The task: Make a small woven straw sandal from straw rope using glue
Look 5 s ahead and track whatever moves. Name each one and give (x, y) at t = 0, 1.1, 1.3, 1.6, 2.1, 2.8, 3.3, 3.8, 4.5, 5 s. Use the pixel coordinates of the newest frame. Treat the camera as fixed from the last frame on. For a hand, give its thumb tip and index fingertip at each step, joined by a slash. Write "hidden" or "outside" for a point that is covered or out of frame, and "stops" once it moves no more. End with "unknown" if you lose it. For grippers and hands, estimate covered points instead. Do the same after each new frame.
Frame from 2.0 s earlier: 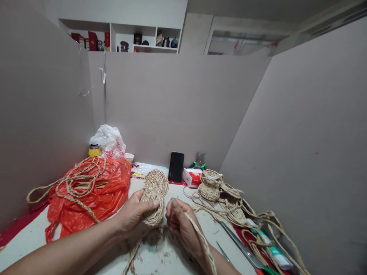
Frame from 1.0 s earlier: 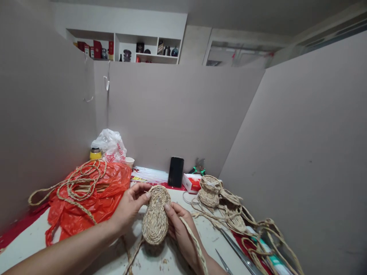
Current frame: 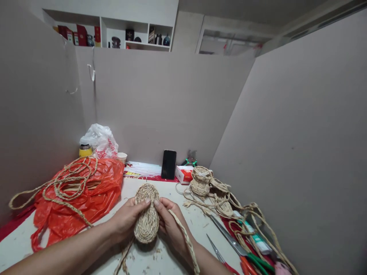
woven straw sole: (147, 214) (138, 205) (139, 204) (140, 204) (143, 205) (141, 197) stops
straw sandal with pearl beads: (201, 181) (201, 181) (201, 181) (201, 181) (201, 181) (201, 181) (201, 181) (189, 187) (169, 197) (160, 207)
braided straw rope: (185, 234) (167, 231) (167, 234) (166, 235) (164, 233) (146, 245) (143, 240) (143, 248) (139, 253) (153, 261)
left hand: (151, 199)/(155, 203) (148, 197)/(146, 193) (146, 194)/(145, 189) (146, 192)/(143, 183) (146, 194)/(145, 184) (159, 218)/(156, 215) (151, 207)/(151, 203) (152, 210)/(154, 207) (150, 210)/(150, 212) (155, 236)/(164, 230)
right hand: (156, 200)/(153, 206) (157, 207)/(156, 198) (157, 209)/(156, 199) (158, 208)/(156, 200) (158, 209)/(158, 201) (161, 220)/(155, 207) (186, 181)/(189, 175) unknown

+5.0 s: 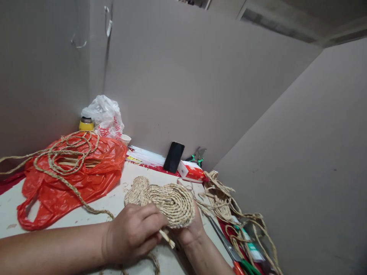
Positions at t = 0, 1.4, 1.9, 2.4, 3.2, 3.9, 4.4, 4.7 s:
straw sandal with pearl beads: (169, 204) (163, 222) (159, 226) (162, 230) (152, 228) (163, 231) (161, 230) (164, 228)
braided straw rope: (154, 260) (143, 190) (146, 191) (147, 193) (131, 243) (130, 246) (148, 194) (153, 212)
left hand: (158, 232)/(169, 228) (166, 199)/(162, 197) (167, 201)/(163, 201) (167, 197)/(164, 203) (165, 206)/(159, 206) (168, 205)/(160, 207) (168, 215)/(163, 206) (161, 222)/(164, 218)
right hand: (177, 182)/(162, 189) (175, 194)/(172, 193) (174, 202)/(171, 200) (176, 200)/(172, 195) (171, 200)/(167, 197) (173, 202)/(168, 204) (168, 214)/(169, 209) (171, 223)/(172, 215)

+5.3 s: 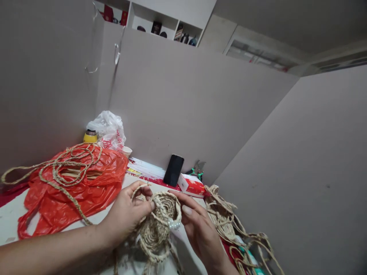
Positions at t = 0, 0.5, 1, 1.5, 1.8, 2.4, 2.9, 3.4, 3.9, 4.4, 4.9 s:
woven straw sole: (140, 195) (140, 195) (140, 195) (140, 195) (140, 195) (140, 195) (139, 208) (151, 209) (142, 251) (139, 251) (142, 259)
straw sandal with pearl beads: (159, 225) (154, 220) (167, 210) (204, 201) (209, 198) stops
braided straw rope: (135, 192) (129, 227) (130, 230) (133, 234) (139, 240) (146, 250) (182, 230) (195, 228) (188, 248) (177, 256) (179, 256)
left hand: (156, 203)/(150, 197) (150, 195)/(144, 191) (150, 188)/(145, 190) (140, 185)/(137, 192) (141, 185)/(137, 189) (157, 208)/(155, 216) (137, 194)/(136, 192) (159, 191)/(156, 189) (154, 228)/(156, 230) (152, 232)/(153, 236) (158, 239)/(157, 239)
right hand: (184, 208)/(173, 194) (172, 207)/(167, 195) (183, 197)/(180, 190) (216, 192)/(219, 192) (226, 194)/(237, 193) (157, 218)/(151, 207) (171, 203)/(168, 200) (176, 201)/(178, 199) (164, 220)/(164, 226) (158, 228)/(155, 233) (156, 228)/(151, 227)

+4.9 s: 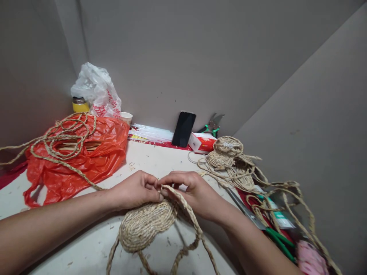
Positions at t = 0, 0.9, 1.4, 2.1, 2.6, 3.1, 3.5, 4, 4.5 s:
woven straw sole: (148, 223) (153, 206) (149, 208) (151, 194) (156, 188) (159, 203) (162, 208) (164, 211) (163, 212)
braided straw rope: (192, 215) (195, 208) (187, 215) (182, 205) (175, 195) (189, 197) (189, 200) (189, 202) (188, 205)
left hand: (166, 200)/(166, 200) (162, 185)/(158, 182) (159, 183)/(157, 181) (155, 173)/(152, 172) (156, 172)/(151, 168) (159, 182)/(158, 182) (158, 185)/(159, 184) (158, 187)/(159, 187) (158, 188)/(158, 189)
right hand: (164, 190)/(158, 190) (176, 178)/(170, 179) (176, 191)/(164, 187) (182, 176)/(175, 171) (167, 172)/(175, 158) (161, 180)/(167, 168) (161, 182)/(166, 170) (161, 184)/(165, 172) (159, 185)/(164, 173)

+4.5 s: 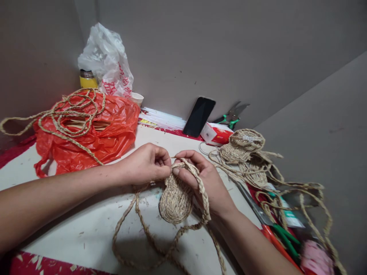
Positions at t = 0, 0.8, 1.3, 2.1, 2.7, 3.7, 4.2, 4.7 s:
woven straw sole: (177, 198) (174, 200) (172, 200) (164, 182) (166, 187) (175, 187) (174, 182) (171, 192)
braided straw rope: (204, 193) (205, 192) (203, 191) (193, 229) (182, 232) (185, 230) (190, 226) (186, 229)
left hand: (171, 173)/(170, 174) (169, 173)/(170, 173) (169, 171)/(168, 171) (162, 161)/(163, 160) (165, 164)/(165, 164) (172, 171)/(173, 169) (173, 165)/(177, 159) (172, 169)/(177, 163)
right hand: (173, 171)/(178, 159) (172, 171)/(176, 160) (172, 171)/(175, 158) (178, 167)/(177, 165) (178, 170)/(176, 166) (181, 166)/(178, 166) (181, 164)/(180, 163) (183, 167)/(176, 167)

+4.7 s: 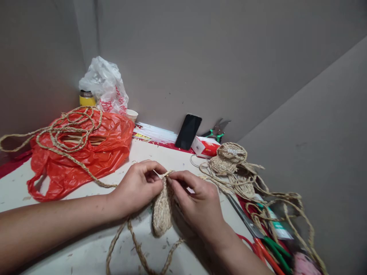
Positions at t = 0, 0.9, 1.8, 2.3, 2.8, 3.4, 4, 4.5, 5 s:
woven straw sole: (162, 206) (149, 191) (153, 187) (151, 190) (156, 187) (157, 198) (150, 189) (147, 185) (148, 187)
braided straw rope: (177, 244) (185, 206) (179, 206) (175, 206) (171, 205) (166, 179) (170, 184) (178, 192) (171, 219)
left hand: (163, 183)/(168, 177) (159, 168)/(159, 165) (162, 171)/(166, 166) (163, 171)/(163, 168) (160, 172)/(160, 177) (161, 182)/(162, 188) (159, 169)/(165, 169) (159, 157)/(155, 159) (160, 160)/(156, 159)
right hand: (173, 181)/(167, 181) (175, 172)/(173, 181) (169, 174)/(165, 181) (167, 176)/(163, 181) (174, 180)/(175, 181) (169, 184)/(165, 188) (168, 180)/(166, 182) (171, 180)/(170, 184) (184, 181)/(170, 173)

